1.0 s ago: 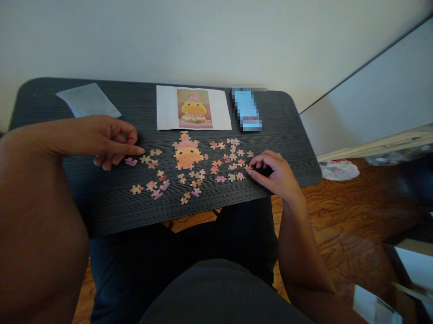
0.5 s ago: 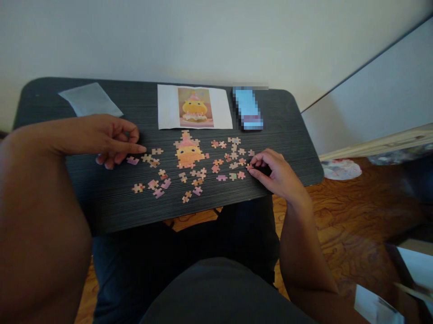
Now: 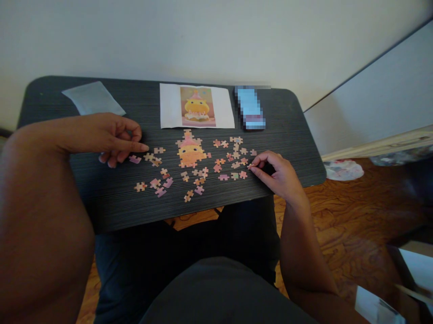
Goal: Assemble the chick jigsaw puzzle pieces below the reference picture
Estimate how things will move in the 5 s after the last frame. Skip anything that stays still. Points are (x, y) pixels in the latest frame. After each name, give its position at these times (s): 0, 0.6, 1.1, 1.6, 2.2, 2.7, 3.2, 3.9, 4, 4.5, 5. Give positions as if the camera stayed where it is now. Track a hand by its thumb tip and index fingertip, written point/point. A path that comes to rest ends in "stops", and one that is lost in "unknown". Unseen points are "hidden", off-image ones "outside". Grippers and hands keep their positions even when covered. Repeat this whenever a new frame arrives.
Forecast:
pink and orange puzzle piece: (250, 167) (241, 159) (210, 148) (207, 149) (205, 148) (205, 148) (207, 149) stops
left hand: (151, 153)/(131, 154) (153, 153)/(133, 153) (163, 144)/(155, 141) (194, 159)/(199, 161) (196, 160)/(202, 160) (197, 160)/(204, 158) (197, 159)/(206, 159) (195, 159)/(205, 161) (196, 158)/(205, 161) (196, 159)/(205, 159) (190, 153)/(194, 158)
right hand: (252, 168)/(254, 167) (239, 159)/(242, 155) (210, 149)/(211, 147) (207, 149)/(206, 147) (206, 150)/(204, 147) (207, 151)/(205, 148) (209, 151)/(208, 147) (207, 156)/(209, 152) (208, 156)/(209, 152) (211, 149)/(214, 148) (233, 138)/(235, 139)

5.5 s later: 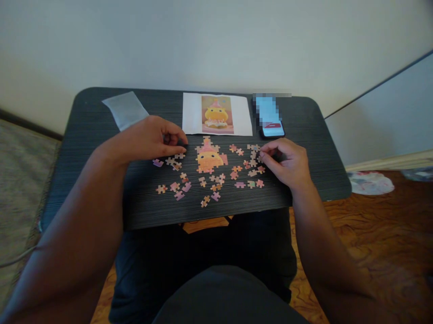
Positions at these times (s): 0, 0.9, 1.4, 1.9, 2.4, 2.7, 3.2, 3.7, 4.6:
left hand: (182, 151)/(185, 147) (182, 155)/(180, 150) (182, 154)/(177, 155) stops
right hand: (262, 155)/(261, 154) (258, 155)/(255, 155) (258, 156)/(255, 157) (258, 156)/(256, 157) (258, 155)/(256, 158) (258, 156)/(256, 157) (258, 155)/(256, 158) (258, 155)/(257, 159) (247, 168)/(247, 164)

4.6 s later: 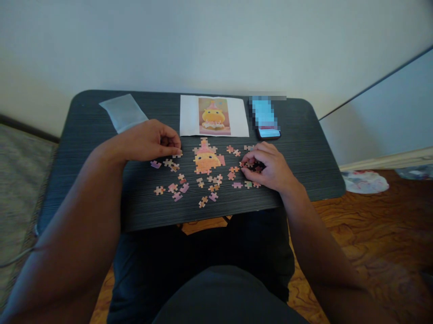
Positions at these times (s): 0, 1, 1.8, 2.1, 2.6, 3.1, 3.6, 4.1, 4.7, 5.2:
pink puzzle piece: (243, 165) (221, 151) stops
left hand: (180, 154)/(175, 155) (191, 147)/(192, 149) (209, 158)/(215, 158) (208, 158)/(213, 160) (209, 158)/(214, 160) (208, 159)/(212, 162) (208, 159)/(210, 162) (208, 159)/(209, 162) (208, 159)/(210, 161) (208, 159)/(214, 160)
right hand: (245, 169)/(244, 164) (225, 156)/(220, 157) (222, 156)/(216, 158) (221, 156)/(216, 155) (222, 154)/(218, 154) (221, 157)/(218, 154) (220, 156)/(220, 150) (221, 156)/(220, 148) (223, 154)/(221, 146) (220, 158)/(221, 145)

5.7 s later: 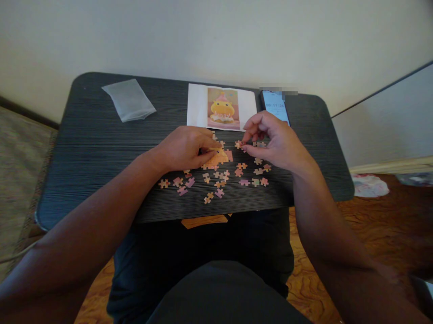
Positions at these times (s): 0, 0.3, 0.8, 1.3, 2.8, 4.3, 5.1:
pink puzzle piece: (242, 146) (265, 167) (254, 169) (250, 168) (258, 161) stops
tan and pink puzzle piece: hidden hidden (186, 146) (186, 146) (187, 147) (223, 136) (224, 145)
left hand: (214, 152)/(221, 154) (210, 139)/(212, 143) (196, 129)/(199, 131) (194, 129)/(197, 132) (183, 151)/(181, 146) (226, 146)/(214, 134) (214, 148)/(219, 153)
right hand: (241, 149)/(246, 134) (263, 169)/(269, 157) (254, 172)/(258, 161) (251, 173)/(252, 169) (247, 137)/(245, 138) (225, 140)/(225, 140) (230, 145)/(225, 145)

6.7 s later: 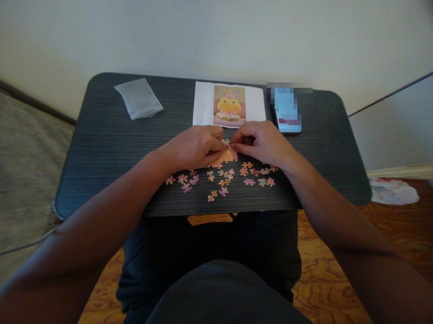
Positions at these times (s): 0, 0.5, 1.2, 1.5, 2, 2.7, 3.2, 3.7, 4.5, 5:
tan puzzle piece: (179, 152) (179, 152) (179, 152) (179, 152) (179, 152) (180, 151) (181, 143) (181, 144) (182, 140) (182, 139)
left hand: (223, 152)/(221, 156) (223, 153)/(224, 156) (221, 149)/(223, 151) (221, 148)/(222, 151) (198, 131)/(196, 132) (184, 152)/(182, 152) (185, 142)/(184, 145) (179, 152)/(183, 145) (180, 144)/(182, 140) (181, 142)/(185, 138)
right hand: (234, 147)/(233, 149) (235, 148)/(235, 149) (238, 140)/(239, 142) (245, 133)/(248, 142) (255, 139)/(253, 139) (256, 140)/(254, 142) (260, 133)/(259, 135) (261, 132)/(259, 136) (271, 123)/(265, 128) (275, 154)/(275, 156)

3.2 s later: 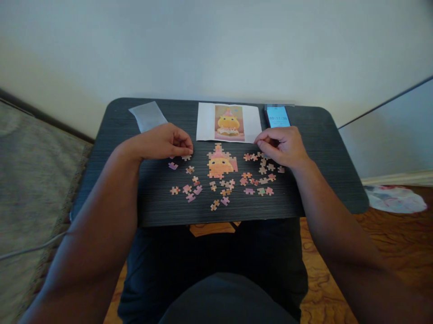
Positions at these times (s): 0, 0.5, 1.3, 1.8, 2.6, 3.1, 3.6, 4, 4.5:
peach pink puzzle piece: (272, 177) (272, 177) (272, 177) (272, 177) (277, 180) (252, 180) (242, 179) (235, 174) (234, 171)
left hand: (190, 156)/(189, 157) (184, 164)/(188, 157) (185, 157)/(187, 153) (187, 155)/(190, 151) (192, 156)/(193, 151) (202, 148)/(198, 148) (204, 146)/(202, 147) (226, 166)/(233, 168) (226, 169)/(233, 173)
right hand: (258, 146)/(257, 148) (259, 145)/(257, 149) (267, 138)/(262, 141) (272, 165)/(273, 167) (277, 183)/(280, 182) (251, 182)/(251, 179) (241, 180)/(246, 179) (234, 175)/(238, 176) (235, 174)/(237, 174)

